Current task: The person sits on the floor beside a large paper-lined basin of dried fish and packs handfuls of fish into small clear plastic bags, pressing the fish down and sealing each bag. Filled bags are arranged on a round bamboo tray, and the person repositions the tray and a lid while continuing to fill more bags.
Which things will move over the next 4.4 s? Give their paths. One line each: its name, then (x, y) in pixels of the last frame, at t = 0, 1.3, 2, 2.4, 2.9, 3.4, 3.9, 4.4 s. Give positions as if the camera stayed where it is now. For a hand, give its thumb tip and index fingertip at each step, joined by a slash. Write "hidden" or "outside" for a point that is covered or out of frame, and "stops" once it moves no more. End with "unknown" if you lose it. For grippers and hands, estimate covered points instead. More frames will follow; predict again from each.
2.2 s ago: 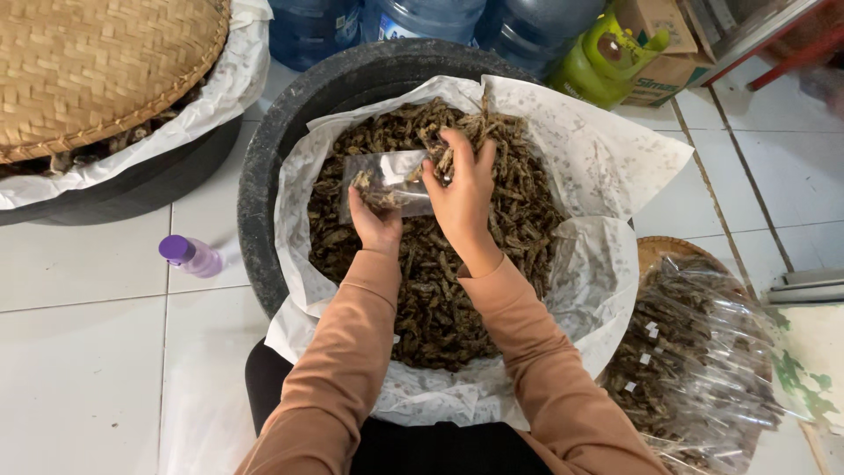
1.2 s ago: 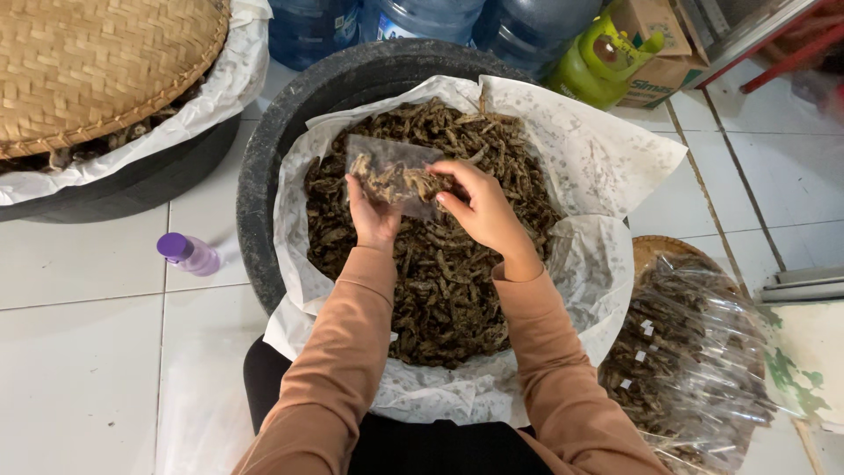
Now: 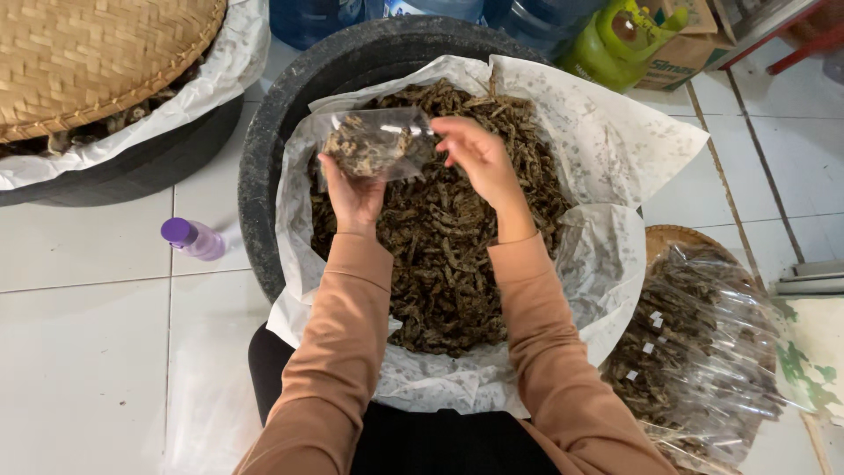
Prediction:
clear plastic bag of dried fish: (376, 144) (412, 159) (421, 163) (426, 163) (512, 210) (710, 271) stops
light bamboo tray loaded with filled bags: (686, 347) (686, 347) (686, 347) (686, 347) (686, 347) (694, 349) (675, 345) (663, 344)
small handful of dried fish: (361, 148) (408, 165) (419, 167) (426, 167) (525, 217) (726, 277) hidden hidden
left hand: (318, 152)/(347, 132) (363, 160)/(393, 146) (390, 160)/(418, 157) (400, 159)/(429, 156) (505, 201)/(534, 204) (628, 362)/(619, 352) (598, 318)/(572, 283) (564, 328)/(541, 293)
right hand: (436, 147)/(422, 124) (447, 151)/(433, 134) (453, 172)/(442, 159) (469, 174)/(456, 157) (537, 260)/(559, 214) (712, 297)/(749, 260) (726, 301)/(738, 285) outside

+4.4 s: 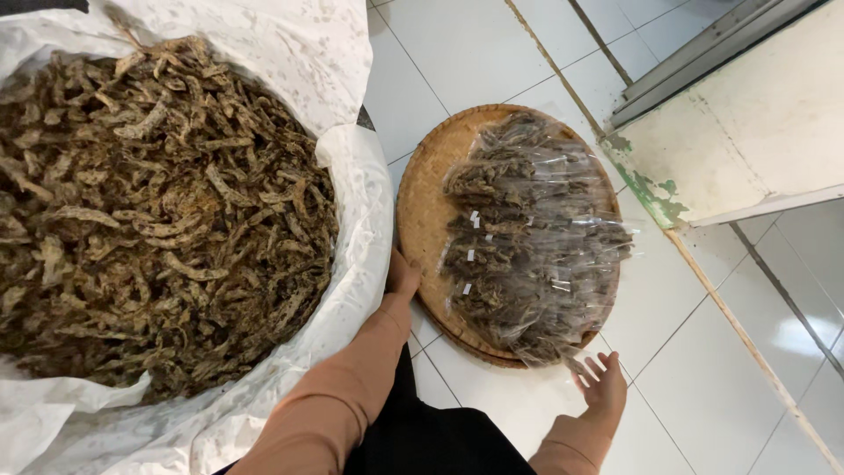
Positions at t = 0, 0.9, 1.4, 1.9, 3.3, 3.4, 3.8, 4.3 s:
clear plastic bag of dried fish: (517, 136) (517, 136) (517, 136) (514, 136) (539, 143) (547, 149) stops
light bamboo tray loaded with filled bags: (508, 232) (507, 230) (508, 231) (508, 235) (543, 231) (552, 238) stops
left hand: (419, 259)/(382, 235) (424, 264)/(388, 240) (429, 272)/(394, 247) (426, 272)/(399, 256) (458, 264)/(455, 256) (500, 235)/(494, 222) (512, 171)/(511, 145) (395, 200)/(383, 181)
right hand: (616, 350)/(596, 350) (561, 363)/(573, 377) (565, 383)/(581, 396) (537, 361)/(536, 367) (552, 404)/(570, 402) (535, 410)/(553, 405) (505, 418)/(527, 414) (513, 432)/(532, 428)

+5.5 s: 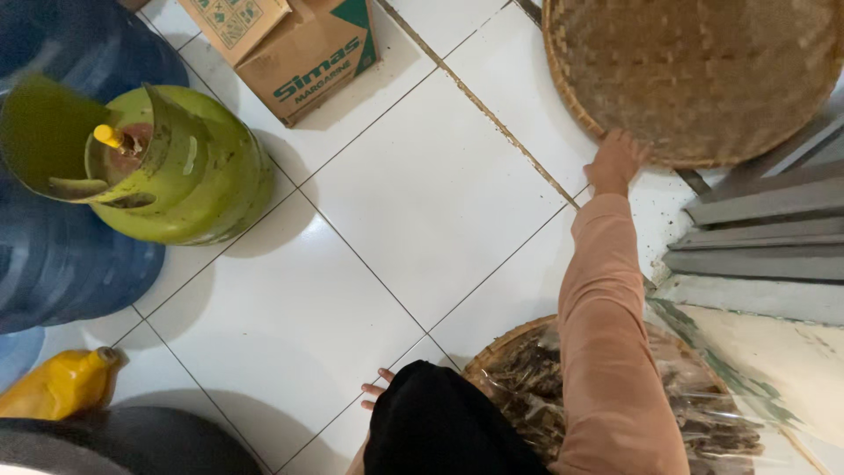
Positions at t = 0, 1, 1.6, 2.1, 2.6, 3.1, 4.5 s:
light bamboo tray loaded with filled bags: (607, 416) (607, 416) (576, 430) (577, 435) (544, 448) (471, 356) (547, 159)
light woven bamboo lid: (692, 59) (122, 461) (144, 435) stops
left hand: (425, 387)/(369, 383) (442, 435)/(404, 403) (451, 374)/(427, 340) (458, 381)/(445, 373) (414, 395)/(408, 388) (322, 371)/(320, 367) (382, 328)/(356, 313)
right hand: (575, 167)/(611, 118) outside outside outside outside outside (438, 245)/(426, 224)

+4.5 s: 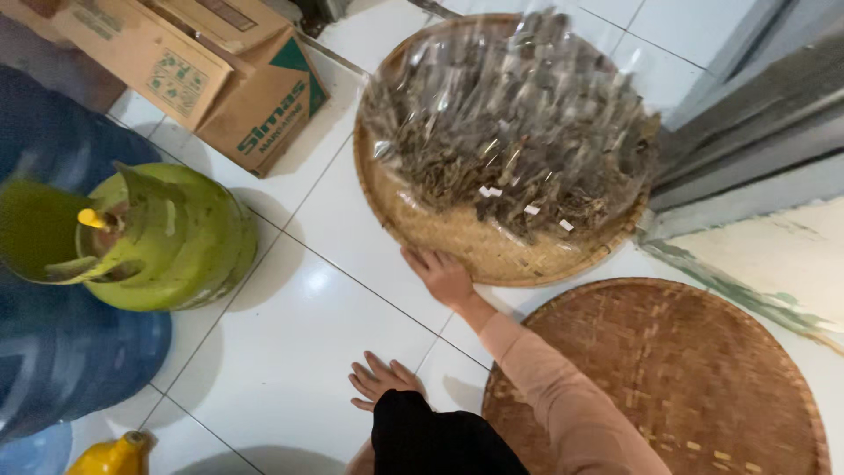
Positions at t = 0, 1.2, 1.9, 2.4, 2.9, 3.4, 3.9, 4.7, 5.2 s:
light bamboo tray loaded with filled bags: (504, 149) (140, 341) stops
dark brown woven bamboo tray: (657, 409) (657, 409) (541, 377) (544, 411) stops
left hand: (393, 359)/(363, 351) (398, 347)/(364, 340) outside/(471, 460) outside outside outside outside outside outside
right hand: (424, 260)/(406, 243) (449, 206)/(465, 162) outside outside outside outside outside outside outside

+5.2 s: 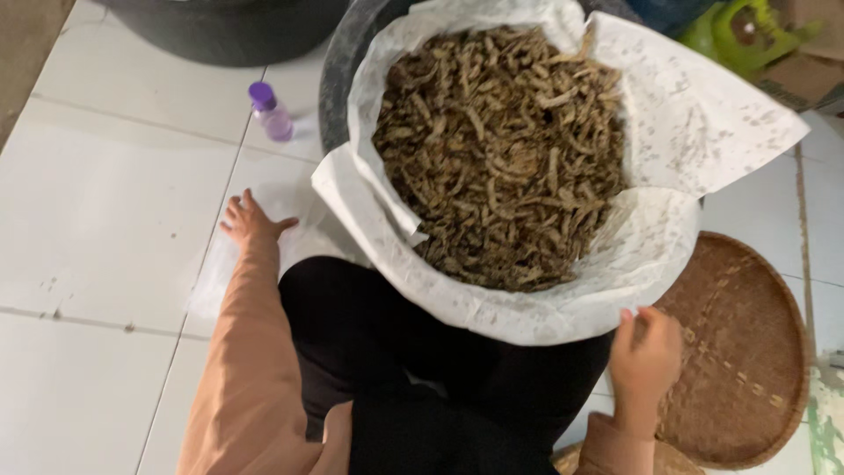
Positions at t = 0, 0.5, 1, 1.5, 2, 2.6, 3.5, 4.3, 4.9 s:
clear plastic bag with small white label: hidden hidden (483, 49) (505, 121) (506, 121) (530, 167) (482, 137) (496, 135) (497, 130)
bunch of dried fish: hidden hidden hidden hidden hidden hidden (580, 118) (600, 78) (575, 73)
left hand: (301, 221)/(241, 183) (248, 174)/(248, 166) (469, 113)/(463, 70) (530, 117)/(529, 111) (526, 168)/(548, 147) (538, 123)/(494, 83) (432, 113)/(448, 121) (447, 122)/(469, 131) (454, 120)/(480, 124)
right hand: (620, 318)/(634, 317) (486, 305)/(489, 302) (620, 150)/(644, 126) (540, 149)/(543, 139) (539, 166)/(543, 141) (530, 142)/(546, 95) (552, 124)/(590, 91) (621, 108)/(629, 67) (560, 99)/(574, 68)

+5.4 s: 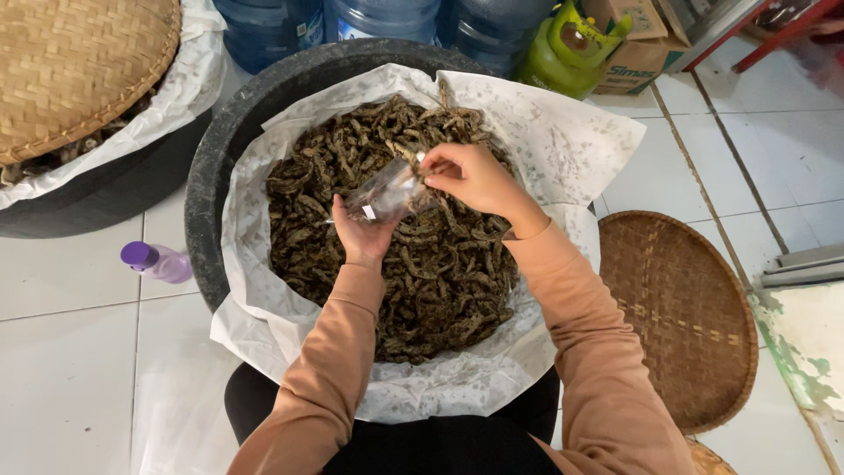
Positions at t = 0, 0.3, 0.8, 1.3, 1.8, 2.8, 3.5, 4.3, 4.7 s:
clear plastic bag with small white label: (386, 194) (367, 184) (379, 206) (384, 188) (397, 199) (395, 193) (384, 206) (373, 192) (382, 199)
bunch of dried fish: (425, 175) (393, 181) hidden hidden hidden hidden hidden hidden hidden
handful of long dried fish: hidden hidden (441, 164) (481, 139) (427, 147) (430, 168) (411, 221) (389, 203) (396, 199)
left hand: (335, 199)/(365, 187) (312, 196)/(345, 179) (309, 192)/(350, 174) (317, 202)/(353, 191) (332, 204)/(369, 192) (320, 214)/(358, 195) (333, 196)/(354, 176) (328, 194)/(350, 176) (338, 197)/(353, 185)
right hand: (429, 178)/(424, 159) (453, 131)/(454, 114) (419, 180)/(434, 146) (480, 153)/(470, 119) (409, 161)/(406, 116) (448, 180)/(454, 175) (434, 228)/(434, 222) (422, 221)/(421, 210) (449, 203)/(447, 194)

